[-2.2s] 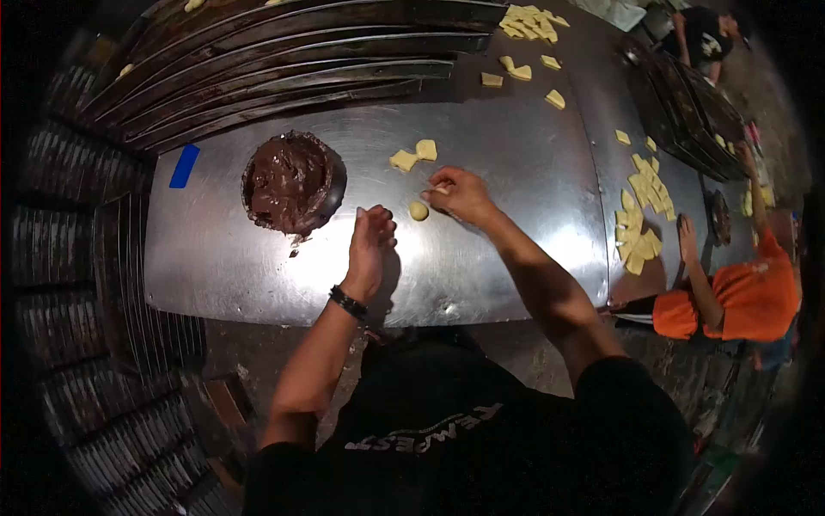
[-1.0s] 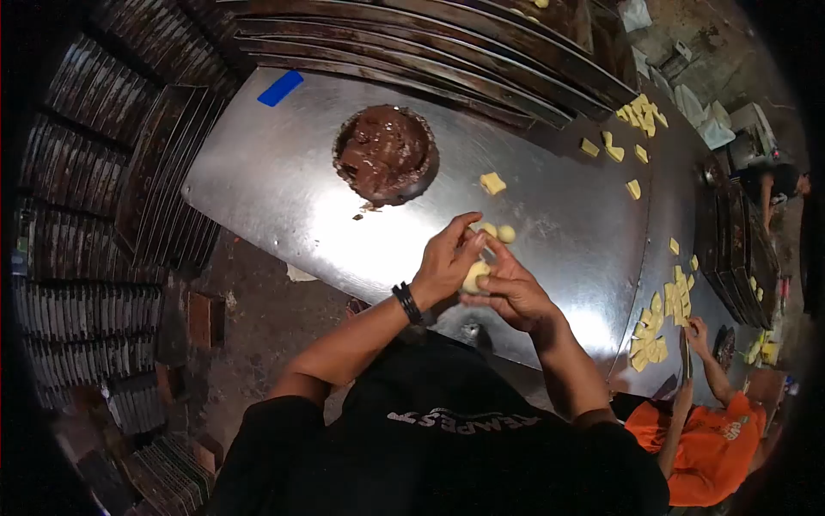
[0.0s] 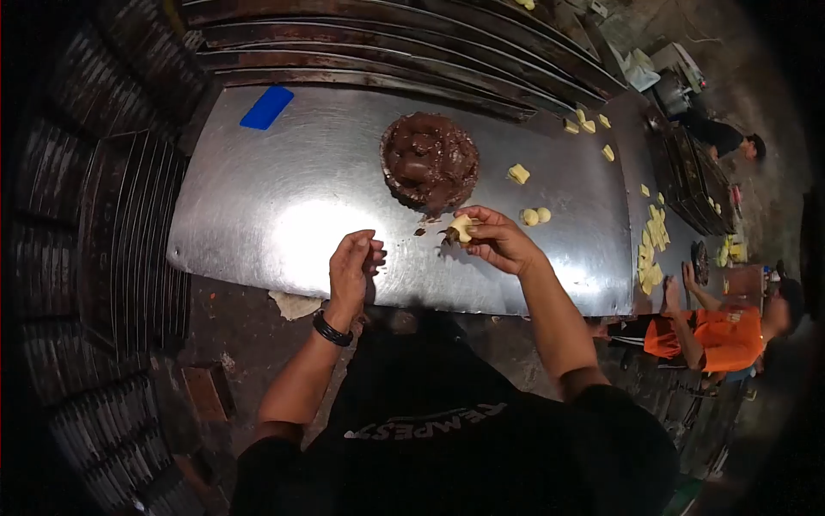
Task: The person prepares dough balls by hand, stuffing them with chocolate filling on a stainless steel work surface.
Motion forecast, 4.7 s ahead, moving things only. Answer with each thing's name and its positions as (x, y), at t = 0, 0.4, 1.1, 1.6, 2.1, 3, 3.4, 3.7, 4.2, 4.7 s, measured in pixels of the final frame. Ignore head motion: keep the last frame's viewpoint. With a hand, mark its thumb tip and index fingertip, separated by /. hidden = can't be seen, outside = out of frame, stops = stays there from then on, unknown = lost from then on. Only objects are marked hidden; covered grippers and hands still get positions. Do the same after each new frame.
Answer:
yellow dough piece: (460, 230) (535, 226) (468, 259) (507, 243) (553, 252) (555, 258) (531, 188) (526, 204) stops
yellow dough piece: (518, 174) (518, 174) (518, 174) (518, 174) (518, 174) (518, 174) (518, 174) (518, 174) (502, 217) (445, 274)
left hand: (362, 236)/(375, 232) (523, 233)/(527, 223) (455, 267)/(459, 261) (511, 258)/(511, 245) (439, 242)/(422, 228) (456, 283)/(451, 273) (507, 259)/(500, 249) (484, 279)/(477, 268) (466, 233)/(456, 217) (420, 247)/(417, 230)
right hand: (469, 229)/(457, 214) (546, 234)/(532, 209) (481, 264)/(471, 252) (511, 255)/(514, 238) (555, 254)/(554, 251) (552, 260)/(558, 248) (530, 203)/(525, 189) (535, 166)/(529, 156) (506, 226)/(509, 211) (456, 273)/(437, 262)

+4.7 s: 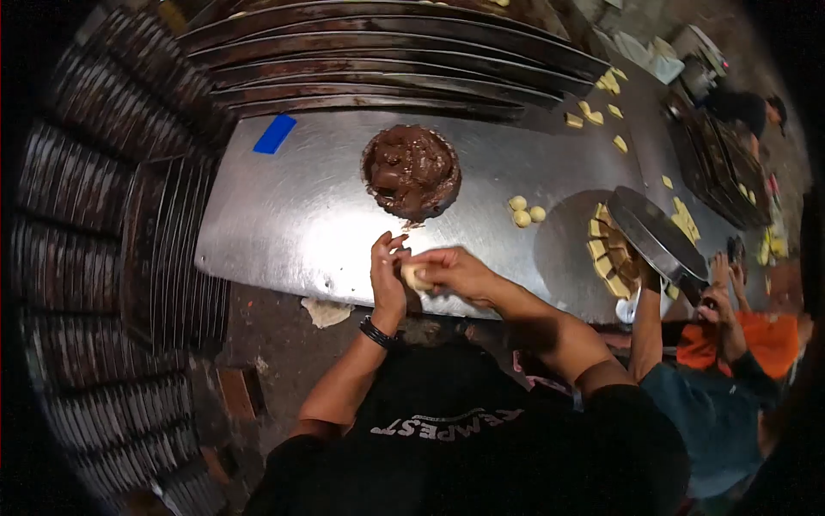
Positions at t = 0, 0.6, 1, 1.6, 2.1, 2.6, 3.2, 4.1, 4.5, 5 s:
yellow dough ball: (521, 218) (521, 218) (521, 218) (521, 218) (521, 218) (521, 218) (521, 218) (489, 224) (467, 228) outside
yellow dough ball: (538, 214) (538, 214) (538, 214) (538, 214) (538, 214) (538, 214) (538, 214) (523, 214) (472, 219) outside
yellow dough piece: (518, 204) (518, 204) (518, 204) (518, 204) (518, 204) (518, 204) (518, 204) (486, 201) (464, 200) outside
yellow dough piece: (415, 275) (422, 226) (447, 246) (405, 257) (532, 265) (534, 280) (552, 252) (494, 224) (453, 206) outside
left hand: (383, 247)/(389, 233) (351, 325)/(356, 317) (402, 237)/(428, 235) (389, 249)/(403, 252) (515, 270)/(513, 268) (434, 214)/(438, 209) (487, 204)/(487, 200) (524, 183)/(521, 203) (359, 159)/(377, 157) (294, 255)/(286, 237)
right hand: (418, 272)/(404, 262) (436, 227)/(420, 214) (470, 241)/(444, 223) (413, 262)/(412, 239) (536, 285)/(533, 279) (533, 286)/(530, 278) (549, 255)/(552, 248) (521, 220)/(526, 201) (460, 219)/(448, 195) outside

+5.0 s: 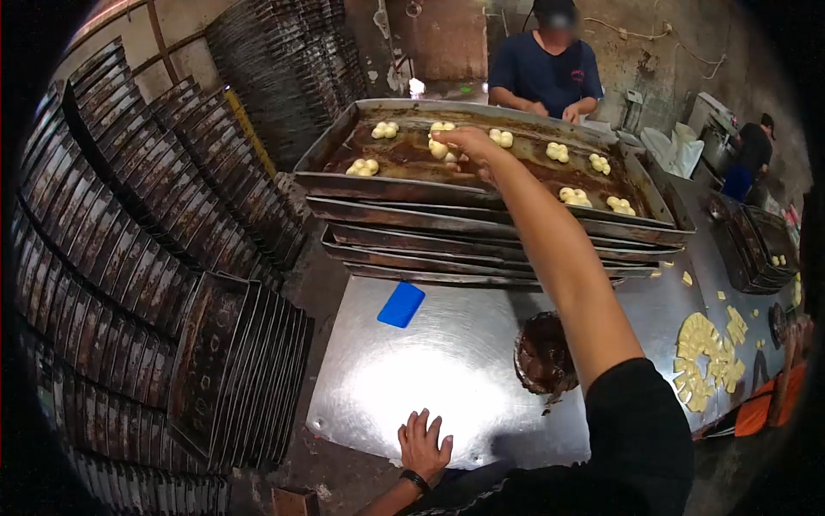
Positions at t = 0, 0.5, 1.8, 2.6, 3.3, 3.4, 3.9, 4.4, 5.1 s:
yellow dough piece: hidden hidden (721, 381) (604, 384) (598, 312) (603, 309) (612, 425) (589, 433) (636, 403)
left hand: (451, 438)/(438, 420) (453, 428)/(448, 415) (704, 380)/(699, 375) (579, 437)/(577, 429) (536, 462)/(540, 460) (540, 455)/(545, 452) (624, 428)/(622, 425) (594, 443)/(597, 436) (616, 432)/(615, 425)
right hand: (433, 131)/(438, 144) (562, 312)/(553, 308) (732, 380)/(731, 373) (624, 391)/(616, 378) (616, 324)/(605, 314) (627, 316)/(614, 308) (635, 425)/(618, 415) (610, 429)/(602, 419) (653, 425)/(654, 421)

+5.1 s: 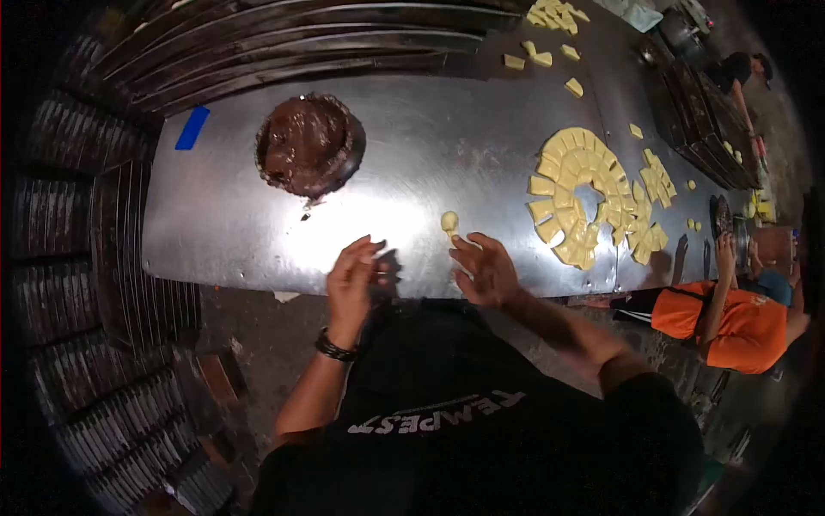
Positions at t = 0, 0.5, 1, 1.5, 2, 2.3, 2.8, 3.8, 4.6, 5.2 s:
yellow dough piece: (450, 222) (440, 187) (427, 146) (410, 151) stops
yellow dough piece: hidden hidden hidden (586, 210) (608, 201) (464, 242) (292, 186) (294, 106) (286, 85) (299, 123)
left hand: (367, 254)/(377, 244) (320, 289)/(327, 278) (290, 249)/(300, 242) (371, 262)/(374, 254) (510, 237)/(508, 231) (451, 200)/(441, 189) (265, 238)/(275, 220) (229, 254)/(244, 244) (222, 256)/(236, 248) (292, 279)/(303, 269)
right hand: (465, 262)/(461, 255) (444, 213)/(442, 192) (405, 157)/(417, 131) (581, 208)/(587, 199) (604, 208)/(608, 192) (468, 244)/(458, 202) (302, 198)/(278, 172) (308, 110)/(286, 100) (294, 75)/(282, 65) (310, 123)/(292, 117)

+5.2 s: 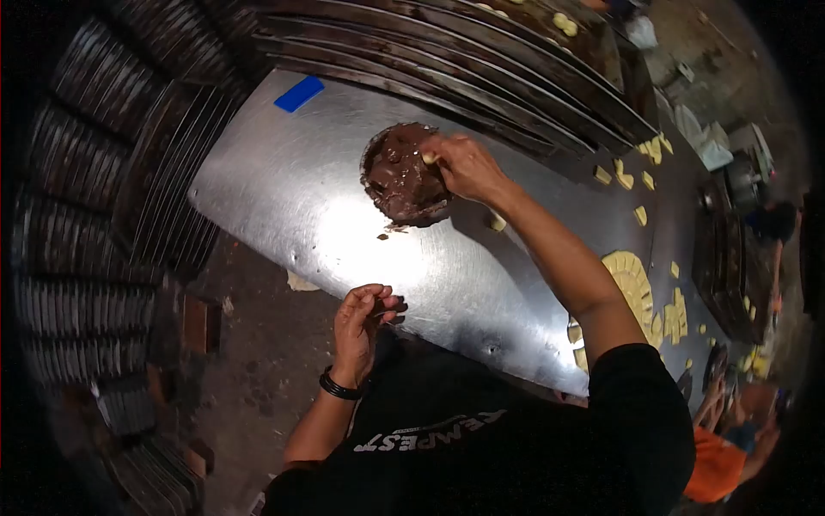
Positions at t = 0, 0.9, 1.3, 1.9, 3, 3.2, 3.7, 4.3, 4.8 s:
yellow dough piece: (431, 157) (481, 202) (427, 200) (424, 240) (398, 283) (392, 280) (450, 299) (425, 284) (451, 281)
left hand: (368, 294)/(379, 288) (292, 237)/(307, 236) (308, 238)/(320, 237) (317, 242)/(335, 241) (374, 283)/(378, 278) (381, 285)/(382, 274) (445, 315)/(453, 296) (392, 279)/(419, 271) (443, 291)/(443, 273)
right hand: (440, 163)/(427, 149) (478, 207)/(486, 188) (428, 215)/(424, 201) (440, 249)/(433, 225) (404, 293)/(394, 280) (403, 288)/(402, 277) (460, 306)/(460, 288) (434, 293)/(430, 275) (467, 285)/(460, 268)

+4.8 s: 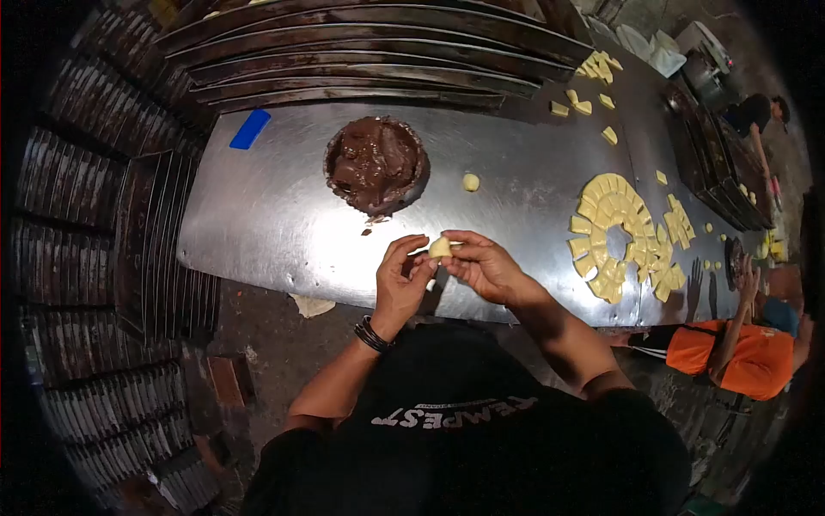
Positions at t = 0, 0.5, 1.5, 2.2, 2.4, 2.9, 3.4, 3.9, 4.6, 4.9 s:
yellow dough piece: (440, 249) (462, 267) (512, 255) (497, 244) (525, 212) (490, 182) stops
yellow dough piece: hidden hidden (582, 218) (582, 218) (582, 218) (582, 218) (589, 206) (556, 222) (434, 319) (372, 207)
left hand: (434, 259)/(428, 243) (443, 272)/(445, 267) (419, 263)/(423, 256) (413, 278)/(416, 271) (400, 253)/(404, 248) (390, 239)/(396, 237) (463, 277)/(465, 273) (540, 237)/(530, 223) (419, 260)/(417, 240) (309, 262)/(307, 253)
right hand: (456, 248)/(444, 234) (481, 258)/(476, 251) (515, 282)/(516, 271) (502, 245)/(496, 241) (522, 215)/(521, 208) (484, 168)/(487, 173) (590, 214)/(582, 203) (562, 226)/(562, 212) (439, 313)/(408, 282) (385, 221)/(372, 199)

